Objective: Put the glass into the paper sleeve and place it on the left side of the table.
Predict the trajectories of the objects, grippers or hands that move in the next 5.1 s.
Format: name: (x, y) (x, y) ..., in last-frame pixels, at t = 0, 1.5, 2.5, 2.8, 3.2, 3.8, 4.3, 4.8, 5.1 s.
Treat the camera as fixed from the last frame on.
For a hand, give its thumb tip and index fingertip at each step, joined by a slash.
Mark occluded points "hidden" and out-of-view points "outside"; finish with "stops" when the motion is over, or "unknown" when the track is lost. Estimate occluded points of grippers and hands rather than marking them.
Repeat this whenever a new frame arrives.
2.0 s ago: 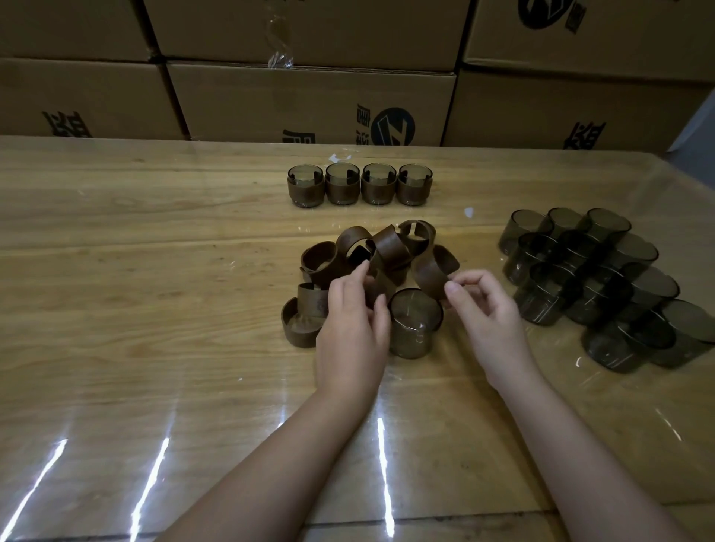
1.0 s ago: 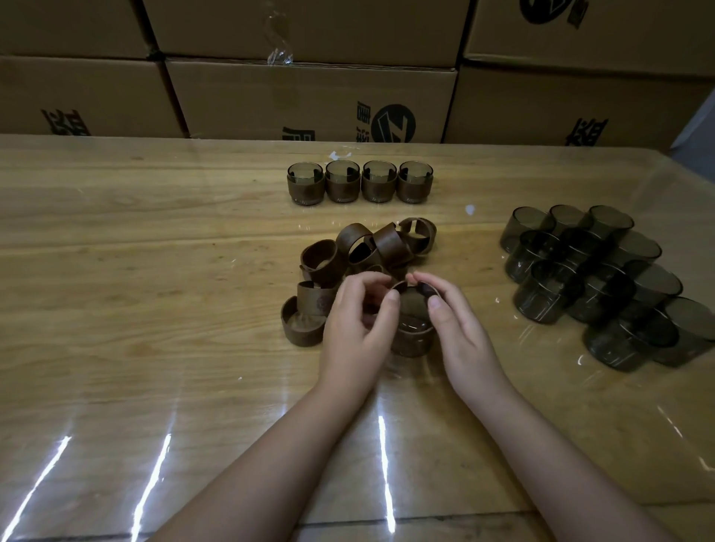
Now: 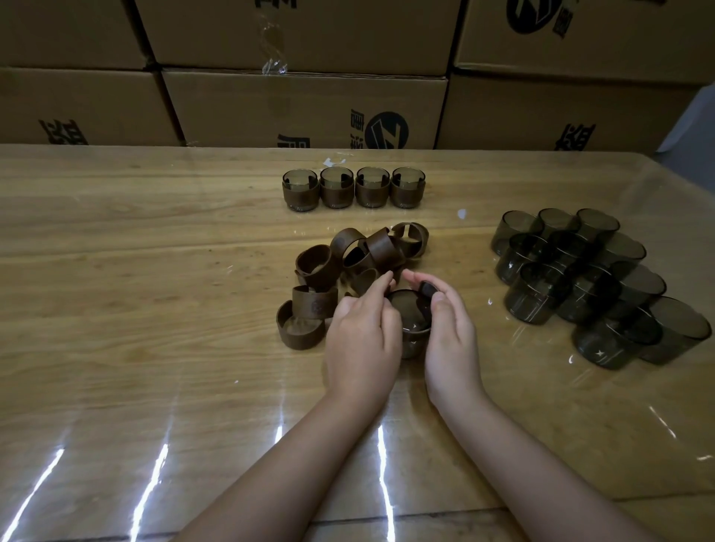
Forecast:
smoky glass cup: (410, 324) (404, 322) (403, 317) (416, 305) (406, 304) (415, 304) (413, 303) (412, 297) (409, 302)
brown paper sleeve: (411, 311) (406, 314) (404, 320) (411, 305) (406, 305) (415, 303) (413, 303) (412, 295) (409, 301)
left hand: (386, 300)/(389, 270) (412, 326)/(388, 272) (406, 340)/(385, 275) (393, 314)/(372, 255) (411, 338)/(386, 261) (408, 334)/(391, 274) (403, 329)/(389, 273) (405, 326)/(388, 263) (408, 329)/(388, 264)
right hand: (435, 295)/(410, 276) (416, 324)/(407, 279) (405, 344)/(408, 277) (399, 333)/(417, 260) (412, 311)/(404, 290) (436, 283)/(399, 284) (435, 287)/(397, 282) (436, 279)/(397, 277) (418, 291)/(397, 277)

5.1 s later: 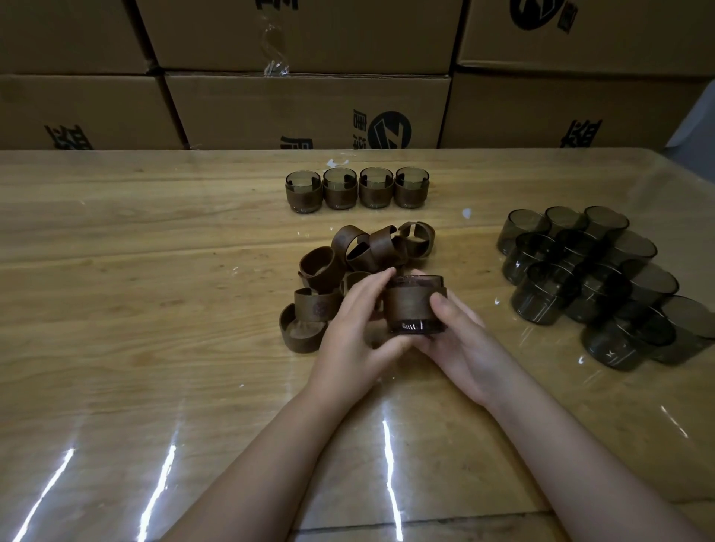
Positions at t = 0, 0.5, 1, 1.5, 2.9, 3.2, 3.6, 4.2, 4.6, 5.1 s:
smoky glass cup: (414, 304) (408, 287) (394, 296) (322, 180) (298, 209) (302, 211) stops
brown paper sleeve: (414, 303) (408, 296) (394, 298) (322, 188) (299, 214) (303, 216) stops
smoky glass cup: (543, 294) (543, 294) (543, 294) (543, 294) (543, 294) (543, 294) (543, 294) (543, 294) (550, 287) (475, 279)
left hand: (414, 331)/(392, 266) (399, 326)/(377, 258) (405, 326)/(374, 262) (345, 198)/(299, 158) (313, 223)/(276, 193) (311, 225)/(282, 194) (309, 225)/(277, 190) (261, 225)/(269, 224) (410, 328)/(420, 333) (396, 320)/(406, 326)
right hand: (424, 293)/(402, 278) (397, 328)/(425, 263) (404, 334)/(411, 268) (404, 320)/(418, 273) (410, 317)/(406, 289) (408, 319)/(403, 289) (409, 317)/(405, 289) (412, 317)/(399, 306) (509, 278)/(530, 267) (469, 296)/(466, 289)

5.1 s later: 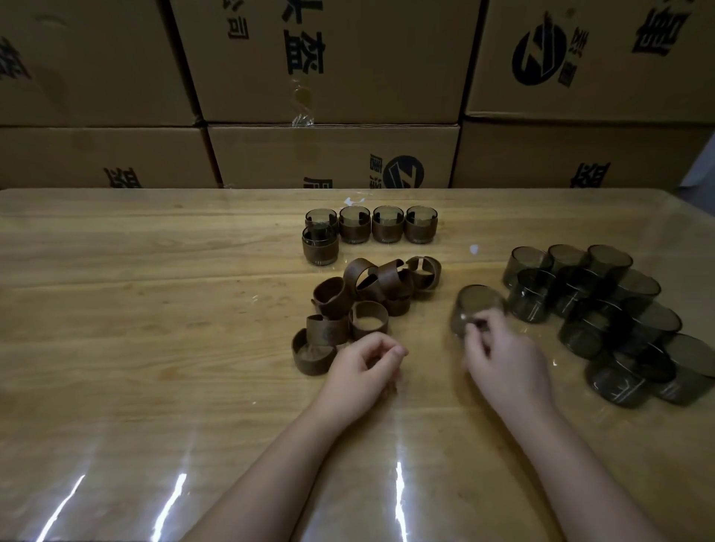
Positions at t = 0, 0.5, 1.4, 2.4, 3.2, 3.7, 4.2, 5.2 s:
smoky glass cup: (477, 312) (401, 324) (380, 309) (397, 318) (399, 324) (394, 320) (395, 322) (411, 326)
left hand: (400, 347)/(408, 354) (398, 339)/(394, 311) (388, 320)/(368, 305) (394, 339)/(376, 299) (415, 348)/(378, 299) (406, 346)/(365, 293) (398, 349)/(379, 295) (413, 362)/(389, 292)
right hand: (470, 327)/(468, 320) (417, 347)/(411, 333) (419, 350)/(413, 304) (448, 329)/(427, 295) (445, 332)/(429, 297) (452, 329)/(424, 302) (439, 334)/(425, 300) (411, 351)/(426, 308)

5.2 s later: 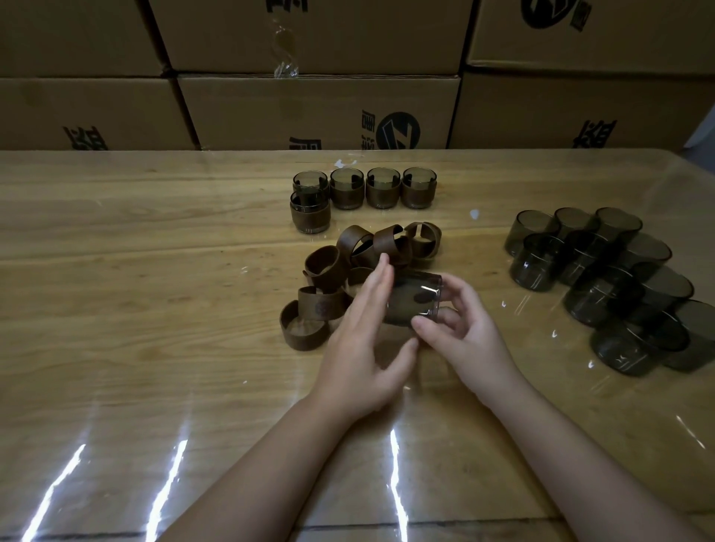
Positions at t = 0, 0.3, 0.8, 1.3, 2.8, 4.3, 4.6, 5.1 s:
smoky glass cup: (412, 297) (432, 281) (423, 291) (425, 289) (400, 311) (411, 331) (422, 343) (424, 321)
left hand: (415, 336)/(389, 260) (415, 335)/(400, 262) (414, 335)/(384, 261) (415, 336)/(388, 262) (395, 309)/(382, 267) (415, 320)/(405, 299) (436, 338)/(431, 295) (424, 314)/(411, 267)
right hand: (413, 324)/(428, 277) (435, 303)/(446, 268) (428, 314)/(431, 278) (424, 310)/(442, 274) (406, 321)/(400, 302) (425, 317)/(403, 306) (436, 307)/(394, 308) (436, 318)/(427, 283)

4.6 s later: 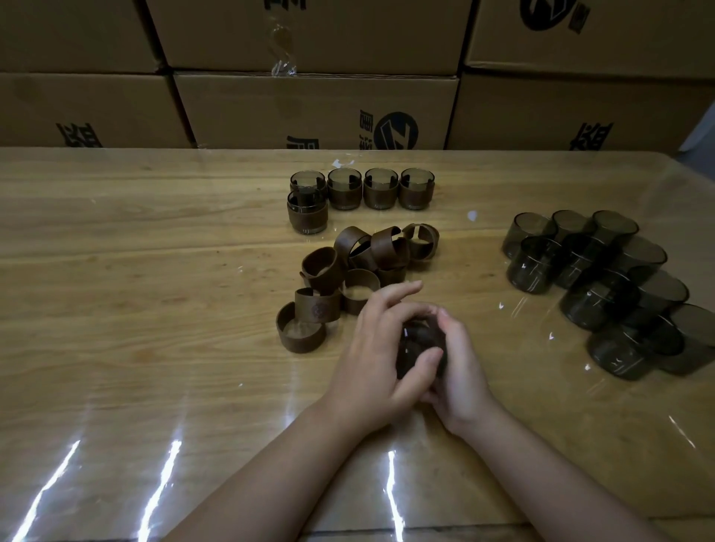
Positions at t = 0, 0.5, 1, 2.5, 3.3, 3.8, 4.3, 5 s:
smoky glass cup: (420, 346) (422, 325) (400, 317) (378, 293) (391, 307) (392, 307) (395, 311) (395, 316)
brown paper sleeve: (360, 289) (360, 289) (360, 289) (423, 278) (443, 284) (440, 302) (415, 302) (410, 310)
left hand: (434, 342)/(430, 298) (422, 318)/(409, 270) (390, 295)/(405, 296) (410, 317)/(376, 266) (428, 331)/(394, 266) (421, 333)/(399, 270) (427, 330)/(405, 274) (435, 337)/(409, 280)
right hand: (434, 310)/(392, 311) (434, 321)/(425, 287) (440, 309)/(425, 263) (413, 321)/(414, 299) (454, 275)/(451, 288) (461, 276)/(423, 277) (430, 300)/(413, 275) (435, 291)/(411, 278)

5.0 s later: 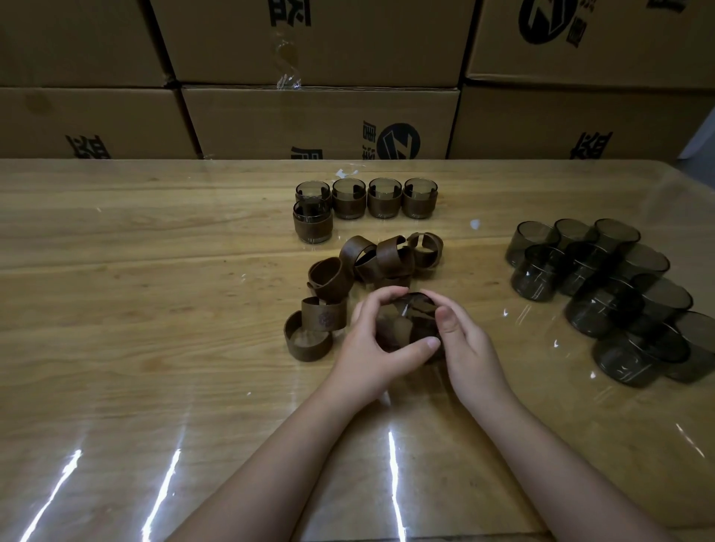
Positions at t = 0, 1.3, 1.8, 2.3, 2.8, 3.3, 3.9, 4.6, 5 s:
smoky glass cup: (402, 324) (406, 323) (418, 307) (425, 306) (428, 308) (427, 311) (416, 324) (397, 323) (409, 345)
brown paper sleeve: (417, 318) (419, 321) (421, 308) (428, 306) (429, 308) (428, 310) (417, 319) (397, 322) (408, 343)
left hand: (443, 345)/(416, 289) (427, 331)/(412, 293) (400, 311)/(396, 293) (404, 314)/(399, 290) (408, 311)/(404, 290) (414, 310)/(409, 288) (414, 323)/(408, 288) (375, 303)/(406, 302) (388, 298)/(409, 325)
right hand: (441, 300)/(417, 287) (442, 291)/(410, 302) (444, 290)/(411, 293) (454, 291)/(424, 278) (454, 295)/(430, 272) (452, 293)/(439, 267) (412, 332)/(413, 288) (424, 313)/(410, 314) (428, 302)/(419, 329)

